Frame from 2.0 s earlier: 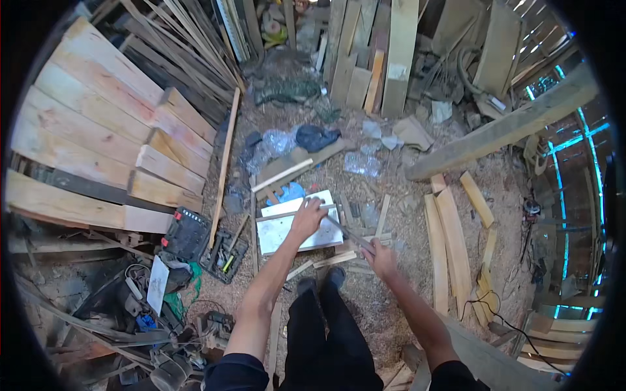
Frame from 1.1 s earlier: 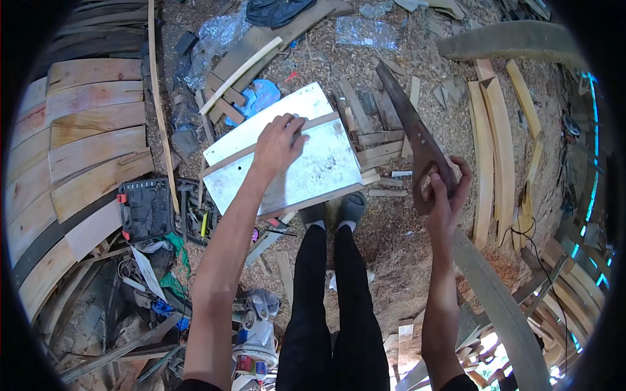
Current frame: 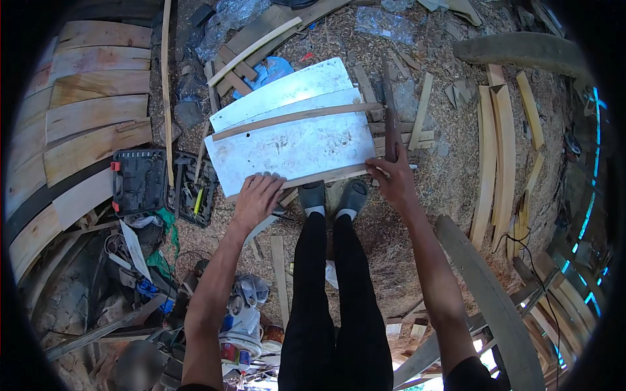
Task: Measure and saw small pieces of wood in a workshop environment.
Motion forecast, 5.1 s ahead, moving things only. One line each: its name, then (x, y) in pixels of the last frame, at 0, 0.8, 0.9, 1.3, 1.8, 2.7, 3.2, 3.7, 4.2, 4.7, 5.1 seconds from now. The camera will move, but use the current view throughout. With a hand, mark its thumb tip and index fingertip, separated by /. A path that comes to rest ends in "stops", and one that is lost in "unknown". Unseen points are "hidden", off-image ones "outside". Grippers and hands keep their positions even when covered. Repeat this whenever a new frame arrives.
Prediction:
hand saw with brown wooden handle: (391, 117) (420, 123) (422, 122) (415, 107) (399, 111) (383, 113) (375, 111) (368, 111) (366, 100) (365, 101) (361, 98)
thin brown wooden strip: (299, 182) (311, 157) stops
left hand: (280, 193)/(283, 177) (342, 115)/(343, 105) (343, 109)/(341, 100) (358, 96)/(353, 83) (355, 91)/(351, 83) (355, 84)/(348, 81) (358, 79)/(351, 81) stops
right hand: (373, 171)/(371, 160) (436, 141)/(437, 143) (436, 140)/(435, 147) (424, 136)/(419, 144) (406, 141)/(399, 149) (384, 158)/(380, 160) (371, 157)/(372, 162) (357, 155)/(361, 159) (365, 143)/(356, 157) (369, 145)/(355, 154) (353, 134)/(345, 145)

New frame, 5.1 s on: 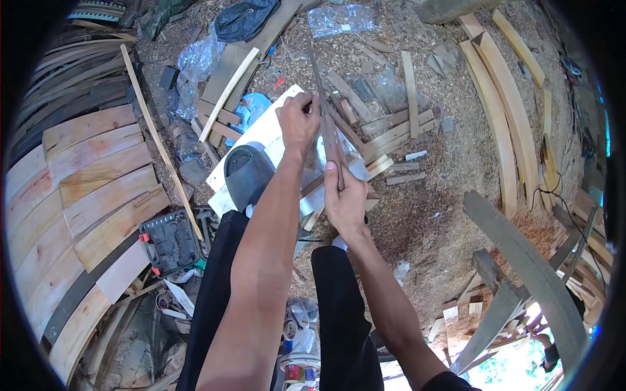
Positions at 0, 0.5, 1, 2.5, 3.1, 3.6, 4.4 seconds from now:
hand saw with brown wooden handle: (327, 122) (331, 126) (344, 139) (335, 138) (337, 146) (336, 130) (342, 158)
right hand: (329, 165)/(329, 174) (339, 169)/(339, 184) (366, 184)/(358, 210) (342, 180)/(342, 193) (344, 190)/(344, 200) (344, 170)/(342, 178) (349, 203)/(349, 213)

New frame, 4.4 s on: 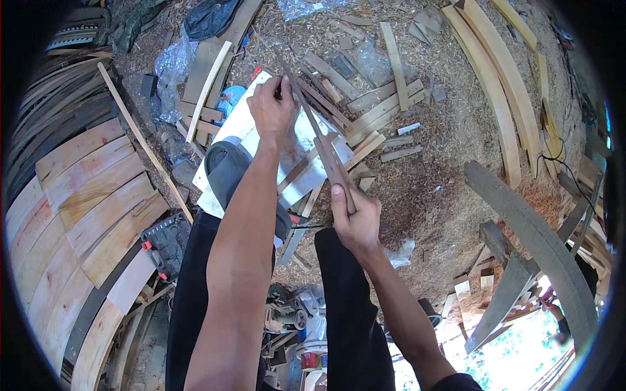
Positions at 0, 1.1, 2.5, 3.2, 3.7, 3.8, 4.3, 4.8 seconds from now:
hand saw with brown wooden handle: (320, 139) (320, 136) (292, 80) (289, 75) (316, 129) (294, 89) (335, 154) (310, 119)
right hand: (332, 187)/(335, 198) (334, 180)/(333, 187) (301, 106)/(311, 120) (296, 100)/(304, 119) (331, 167)/(334, 180) (304, 116)/(311, 134) (353, 205)/(352, 202) (321, 151)/(323, 162)

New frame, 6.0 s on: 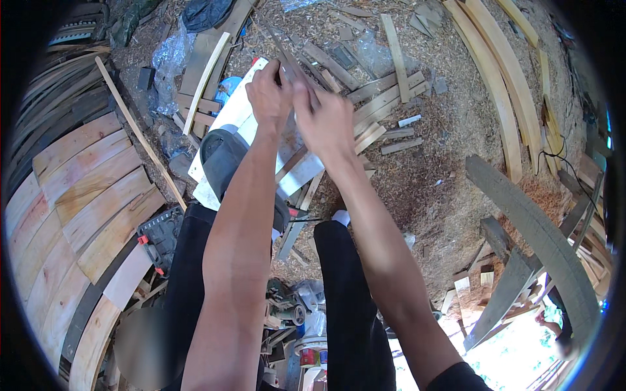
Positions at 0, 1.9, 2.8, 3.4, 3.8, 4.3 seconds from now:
hand saw with brown wooden handle: (291, 66) (324, 134) (328, 135) (309, 115) (293, 71) (333, 146)
right hand: (299, 87)/(305, 109) (339, 168)/(337, 176) (346, 180)/(344, 190) (323, 160)/(325, 173) (301, 104)/(306, 121) (342, 195)/(342, 200)

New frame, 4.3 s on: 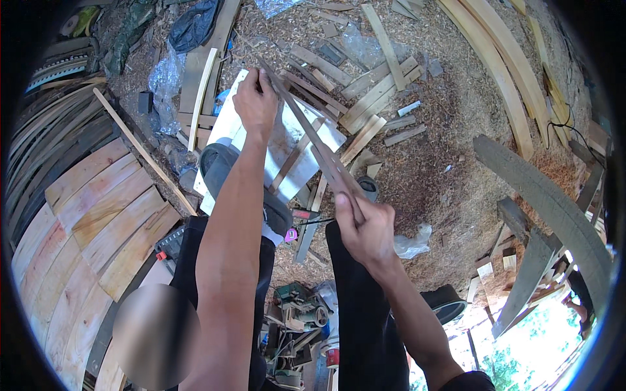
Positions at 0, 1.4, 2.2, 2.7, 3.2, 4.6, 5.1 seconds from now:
hand saw with brown wooden handle: (318, 145) (299, 128) (269, 88) (263, 65) (316, 152) (316, 73) (342, 69)
right hand: (332, 194)/(335, 198) (316, 172)/(320, 182) (290, 122)/(294, 136) (271, 92)/(282, 108) (331, 195)/(331, 198) (339, 84)/(342, 118) (335, 110)/(341, 89)

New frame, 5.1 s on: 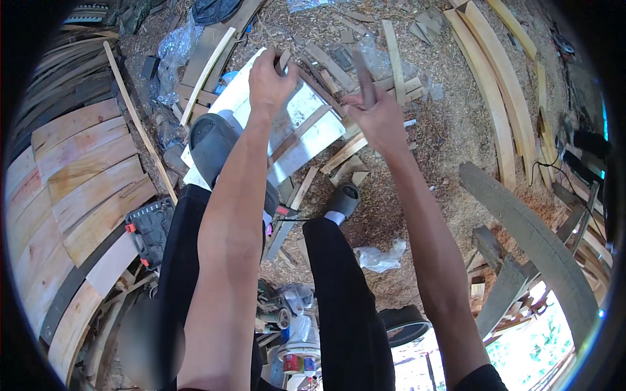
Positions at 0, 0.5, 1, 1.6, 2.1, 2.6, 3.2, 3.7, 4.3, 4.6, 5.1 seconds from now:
hand saw with brown wooden handle: (360, 66) (338, 66) (350, 42) (338, 58) (329, 65) (322, 70) (319, 67) (315, 69) (306, 72) (311, 74) (312, 69)
thin brown wooden strip: (250, 122) (248, 122) (241, 124) (250, 158) (263, 169) (269, 166) (257, 165) (264, 167) (265, 164) (263, 167) (259, 170)
thin brown wooden strip: (276, 155) (276, 155) (276, 155) (245, 186) (262, 172) (268, 175) (259, 171) (263, 170) (263, 167) (261, 171) (252, 177)
left hand: (290, 61)/(279, 61) (289, 58)/(278, 55) (280, 62)/(275, 50) (311, 111)/(307, 100) (310, 122)/(307, 110) (315, 127)/(311, 114) (305, 125)/(301, 112) (310, 123)/(305, 110) (314, 121)/(308, 110) (313, 123)/(308, 111) (312, 127)/(308, 114)
right hand: (345, 102)/(353, 85) (326, 104)/(333, 96) (344, 86)/(351, 85) (343, 102)/(350, 97) (335, 105)/(338, 99) (335, 111)/(338, 101) (320, 107)/(326, 96) (324, 110)/(326, 98) (322, 110)/(327, 99) (322, 113)/(329, 101) (319, 107)/(333, 101)

